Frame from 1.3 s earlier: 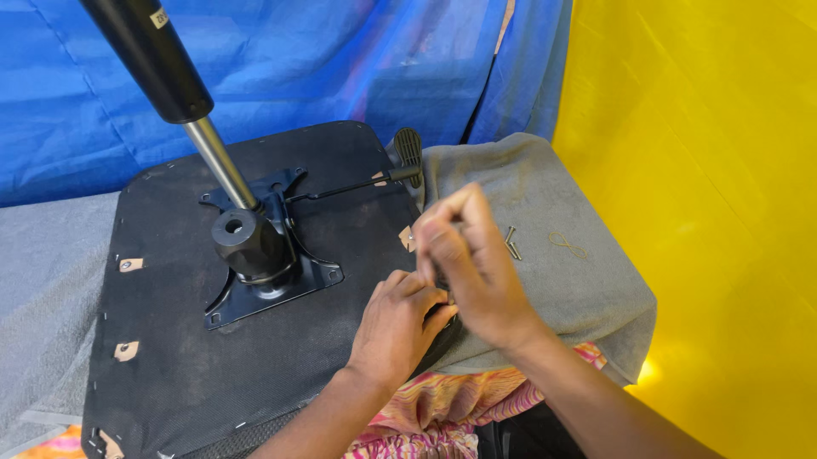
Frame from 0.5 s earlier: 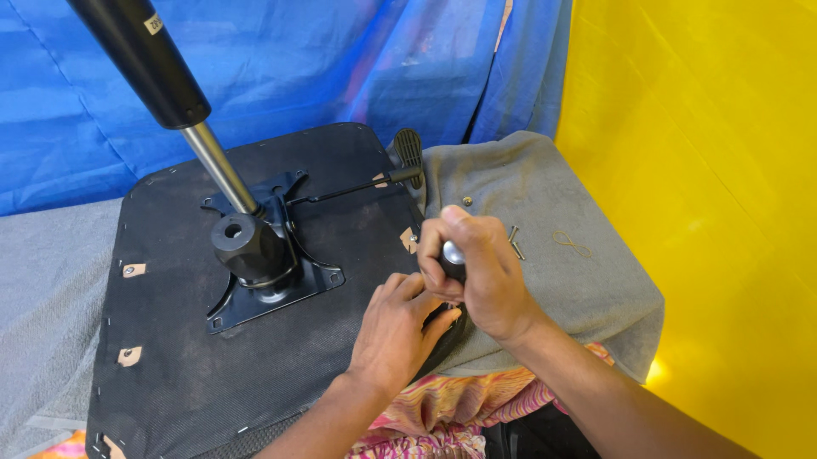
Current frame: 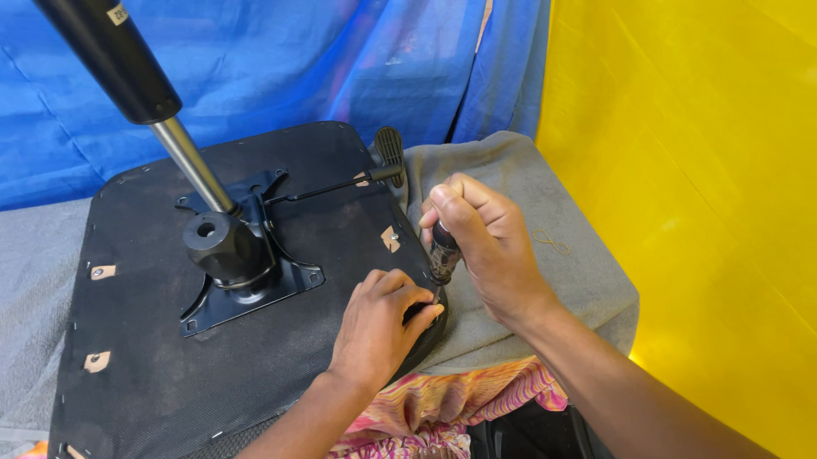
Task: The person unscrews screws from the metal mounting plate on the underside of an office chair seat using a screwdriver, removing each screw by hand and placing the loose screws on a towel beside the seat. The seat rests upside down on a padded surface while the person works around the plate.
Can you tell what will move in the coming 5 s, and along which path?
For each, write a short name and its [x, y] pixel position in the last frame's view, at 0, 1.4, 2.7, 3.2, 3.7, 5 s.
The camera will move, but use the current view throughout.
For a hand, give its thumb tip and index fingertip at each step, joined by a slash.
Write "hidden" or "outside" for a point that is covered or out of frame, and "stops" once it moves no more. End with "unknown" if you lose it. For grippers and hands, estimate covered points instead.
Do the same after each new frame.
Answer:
black screwdriver with silver cap: [443, 255] [425, 276] [427, 264] [413, 269] [420, 274] [433, 269]
right hand: [441, 191]/[433, 227] [417, 227]/[414, 238] [437, 205]/[395, 240] [419, 221]/[389, 242] [421, 225]/[413, 244] [435, 214]/[426, 237]

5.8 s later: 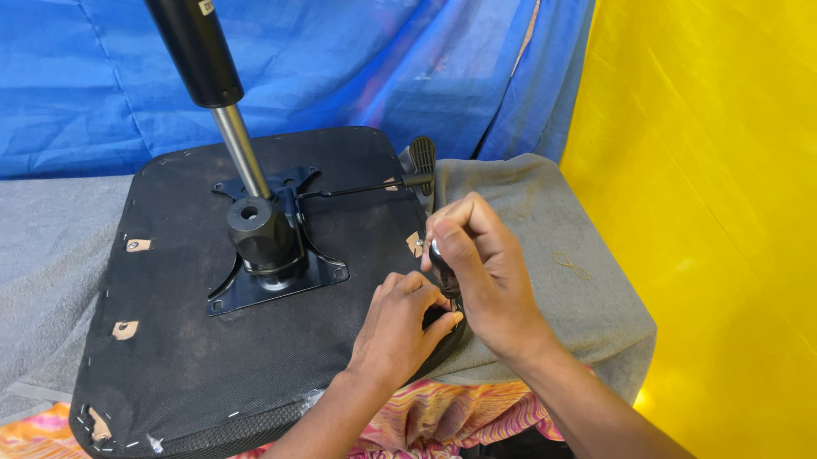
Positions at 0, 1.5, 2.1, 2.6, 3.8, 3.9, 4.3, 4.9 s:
black screwdriver with silver cap: [444, 270] [463, 266] [467, 253] [454, 265] [454, 272] [460, 272] [457, 274] [486, 254]
left hand: [455, 320]/[441, 307] [457, 322]/[453, 307] [459, 322]/[456, 303] [455, 320]/[451, 309] [454, 324]/[442, 291] [447, 321]/[434, 287] [449, 319]/[437, 287] [457, 325]/[446, 309]
right hand: [446, 223]/[443, 244] [462, 216]/[462, 229] [484, 199]/[461, 220] [452, 216]/[451, 238] [461, 217]/[425, 272] [468, 226]/[428, 263] [463, 233]/[435, 279] [507, 188]/[456, 253]

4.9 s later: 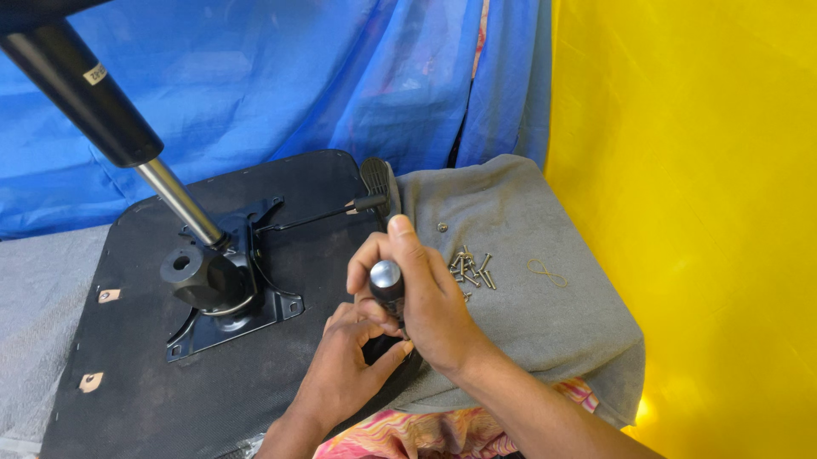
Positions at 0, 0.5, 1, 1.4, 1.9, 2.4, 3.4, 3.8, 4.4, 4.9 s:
black screwdriver with silver cap: [389, 291] [391, 280] [378, 290] [396, 275] [388, 287] [385, 297] [378, 297] [388, 288] [390, 292] [379, 293]
left hand: [405, 351]/[396, 334] [410, 353]/[395, 336] [418, 354]/[389, 342] [411, 353]/[393, 324] [389, 344]/[400, 326] [400, 361]/[403, 337] [391, 347]/[395, 336] [400, 354]/[407, 340] [411, 352]/[393, 337] [410, 352]/[393, 337]
right hand: [403, 219]/[361, 291] [413, 204]/[361, 272] [382, 236]/[349, 285] [417, 212]/[369, 282] [385, 237]/[369, 263] [377, 240]/[363, 258] [384, 239]/[336, 272] [401, 220]/[346, 276] [406, 232]/[360, 276] [390, 235]/[337, 278]

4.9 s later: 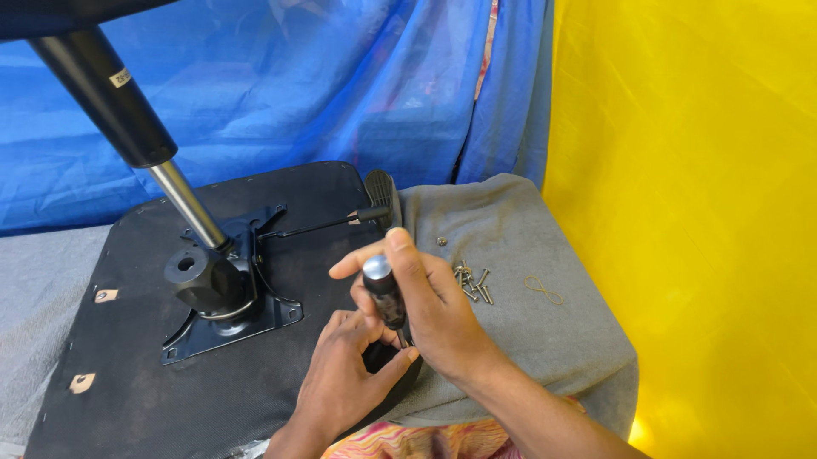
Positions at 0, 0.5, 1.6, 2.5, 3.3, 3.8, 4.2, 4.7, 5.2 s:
black screwdriver with silver cap: [386, 295] [374, 291] [378, 311] [371, 305] [381, 285] [373, 281] [374, 298] [393, 292] [372, 293]
left hand: [411, 356]/[394, 341] [409, 357]/[404, 344] [396, 357]/[393, 342] [385, 359]/[389, 323] [385, 352]/[398, 342] [378, 348]/[388, 343] [378, 353]/[393, 340] [371, 350]/[387, 345] [371, 351]/[386, 349]
right hand: [398, 237]/[344, 278] [375, 247]/[341, 266] [376, 247]/[381, 260] [374, 246]/[365, 260] [396, 225]/[356, 246] [381, 225]/[354, 249] [374, 232]/[377, 256] [429, 229]/[381, 245] [398, 234]/[352, 257]

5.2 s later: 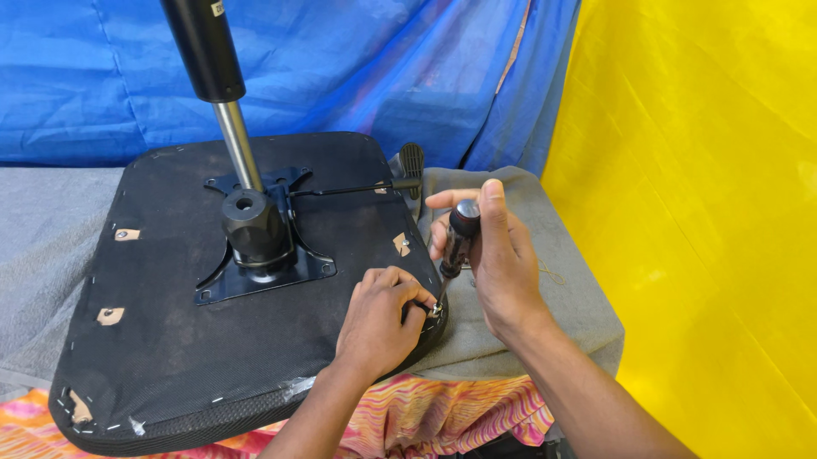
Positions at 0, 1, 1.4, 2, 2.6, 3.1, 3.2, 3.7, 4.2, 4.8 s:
left hand: [415, 308]/[428, 307] [415, 308]/[431, 303] [415, 307]/[429, 304] [419, 307]/[430, 305] [417, 308]/[430, 302] [417, 308]/[432, 298] [417, 308]/[431, 301] [437, 310]/[438, 298] stops
right hand: [498, 187]/[437, 209] [498, 182]/[444, 210] [475, 196]/[461, 216] [494, 188]/[443, 206] [476, 197]/[439, 212] [478, 200]/[454, 218] [478, 193]/[443, 216] [467, 194]/[452, 203] [497, 183]/[438, 203] [469, 198]/[442, 209]

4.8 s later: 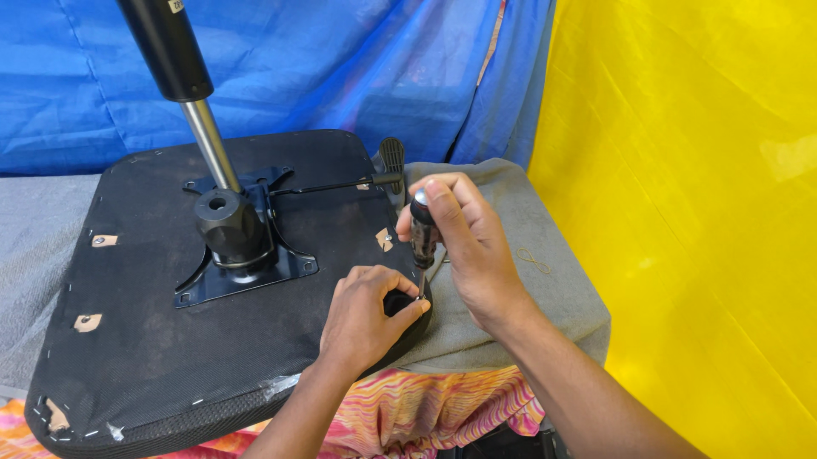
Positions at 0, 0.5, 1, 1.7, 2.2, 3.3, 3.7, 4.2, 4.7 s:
black screwdriver with silver cap: [423, 233] [430, 234] [430, 239] [429, 243] [441, 236] [443, 228] [429, 228] [437, 232] [436, 225]
left hand: [423, 308]/[412, 297] [422, 298]/[421, 290] [425, 306]/[416, 294] [423, 300]/[418, 290] [426, 307]/[413, 296] [413, 302]/[425, 269] [406, 290]/[418, 280] [411, 294]/[422, 277] [407, 292]/[416, 284]
right hand: [439, 188]/[415, 201] [447, 178]/[425, 202] [440, 183]/[428, 200] [444, 190]/[429, 209] [477, 173]/[416, 218] [476, 167]/[429, 194] [451, 176]/[420, 203] [454, 176]/[429, 198] [469, 170]/[414, 204]

